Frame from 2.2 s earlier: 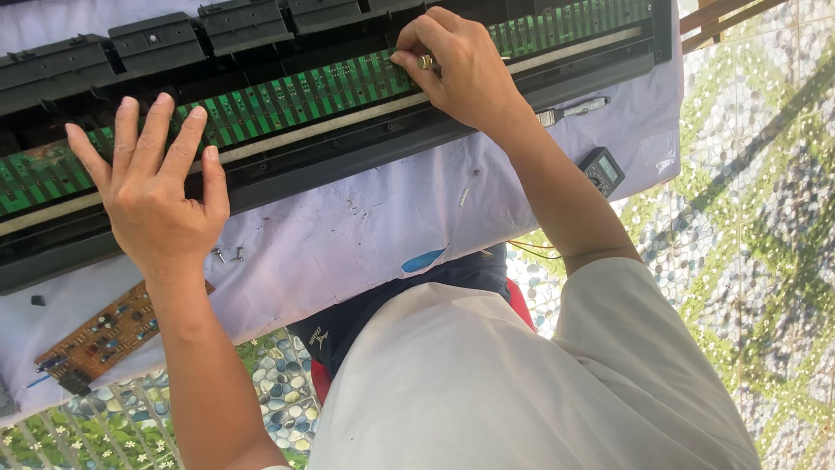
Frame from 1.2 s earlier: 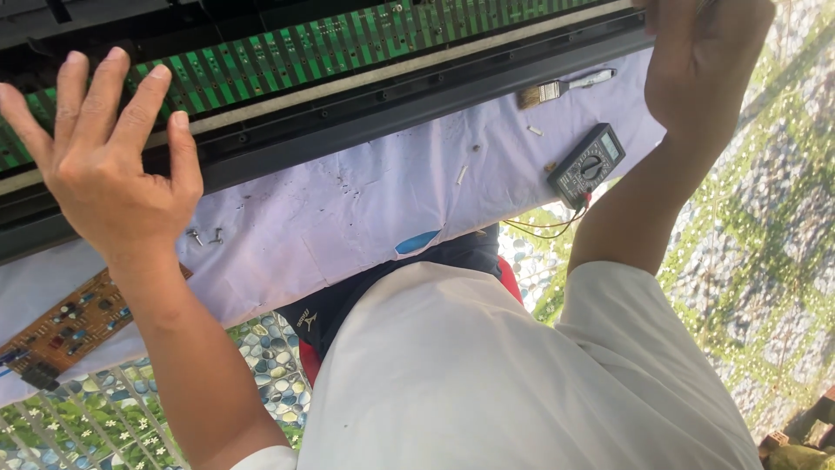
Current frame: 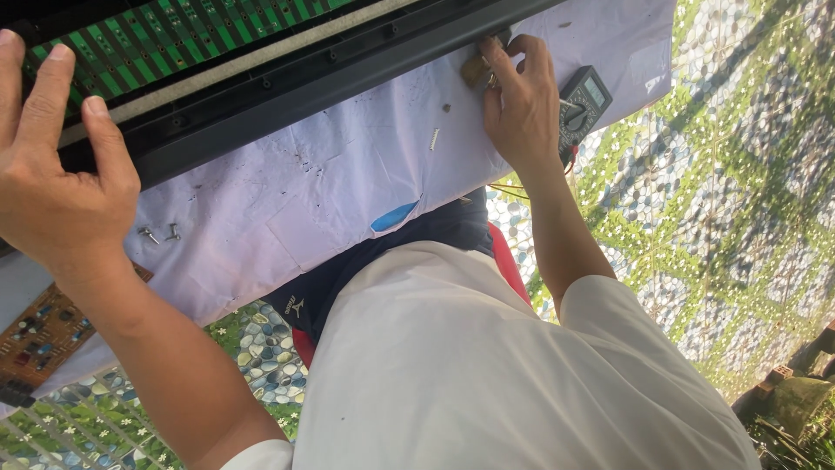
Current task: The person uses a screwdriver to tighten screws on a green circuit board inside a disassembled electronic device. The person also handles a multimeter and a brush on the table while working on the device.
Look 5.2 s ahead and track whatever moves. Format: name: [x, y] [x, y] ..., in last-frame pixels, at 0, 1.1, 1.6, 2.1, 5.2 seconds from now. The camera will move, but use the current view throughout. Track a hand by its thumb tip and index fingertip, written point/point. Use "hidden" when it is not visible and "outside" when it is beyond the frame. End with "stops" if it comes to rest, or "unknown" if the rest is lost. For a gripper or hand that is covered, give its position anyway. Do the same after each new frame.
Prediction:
small metal screwdriver: hidden hidden [532, 46] [485, 81] hidden
paintbrush with silver and black handle: [485, 63] [417, 137] stops
right hand: [507, 85]/[488, 42] [564, 81]/[545, 40] [486, 84]/[452, 51] [439, 124]/[423, 123] unknown

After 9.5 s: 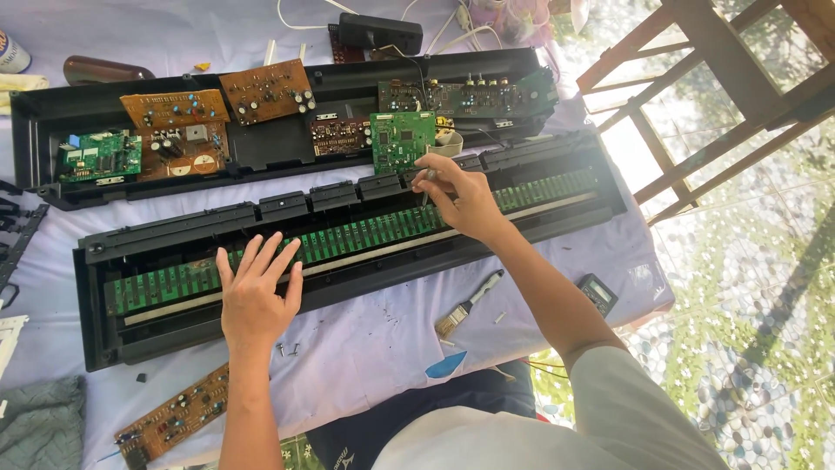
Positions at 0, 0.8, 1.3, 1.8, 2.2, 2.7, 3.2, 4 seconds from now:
small metal screwdriver: [427, 192] [425, 191] [425, 189] [425, 192] [427, 191] [426, 190] [430, 192] [509, 254]
right hand: [422, 180]/[414, 156] [425, 179]/[418, 147] [423, 181]/[412, 150] [423, 184]/[413, 151] [423, 176]/[417, 155] [421, 181]/[411, 158] [428, 179]/[421, 160] [488, 254]/[485, 253]

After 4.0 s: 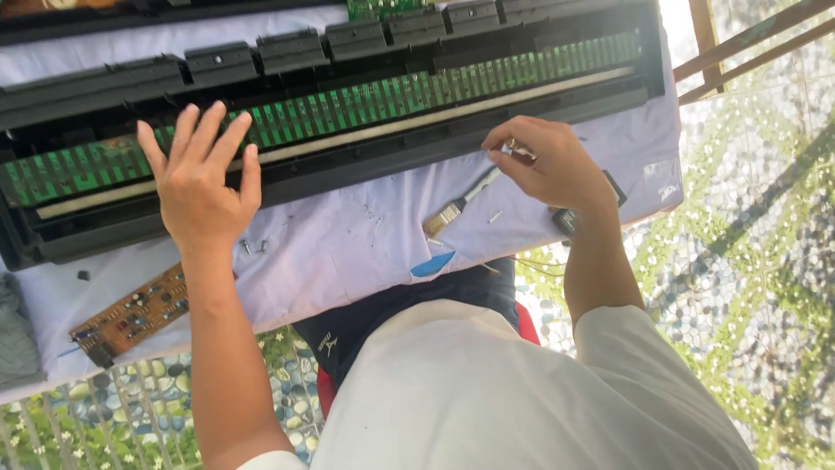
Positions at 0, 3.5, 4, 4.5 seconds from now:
small metal screwdriver: [521, 150] hidden hidden [515, 112]
left hand: [249, 144]/[248, 121] [241, 154]/[237, 134] [241, 154]/[236, 127] [241, 154]/[236, 136]
right hand: [493, 149]/[490, 147] [449, 105]/[449, 110] [424, 101]/[424, 103] [422, 95]/[424, 95]

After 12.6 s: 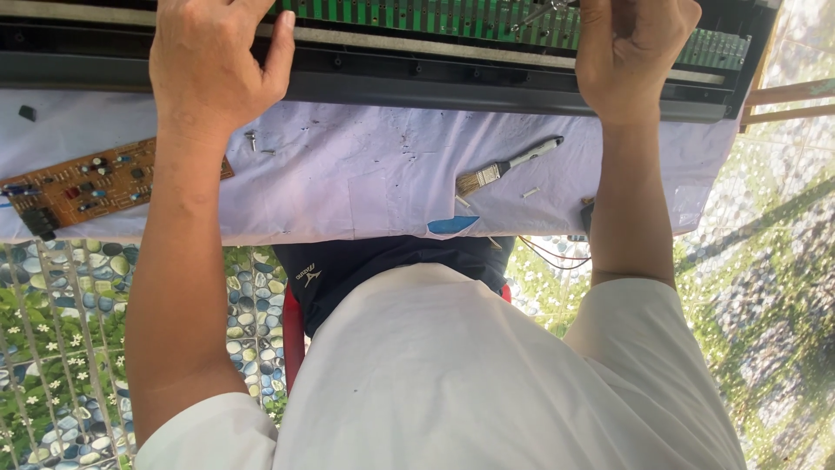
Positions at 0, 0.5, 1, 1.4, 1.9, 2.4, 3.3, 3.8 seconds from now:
small metal screwdriver: [536, 14] [536, 12] [541, 15] [541, 17] [544, 13] [554, 10] stops
left hand: [283, 12]/[278, 7] [281, 11]/outside [284, 13]/outside [285, 13]/outside [285, 12]/outside [285, 8]/outside [288, 7]/outside [289, 8]/outside
right hand: outside outside/[576, 2] outside outside outside outside outside outside

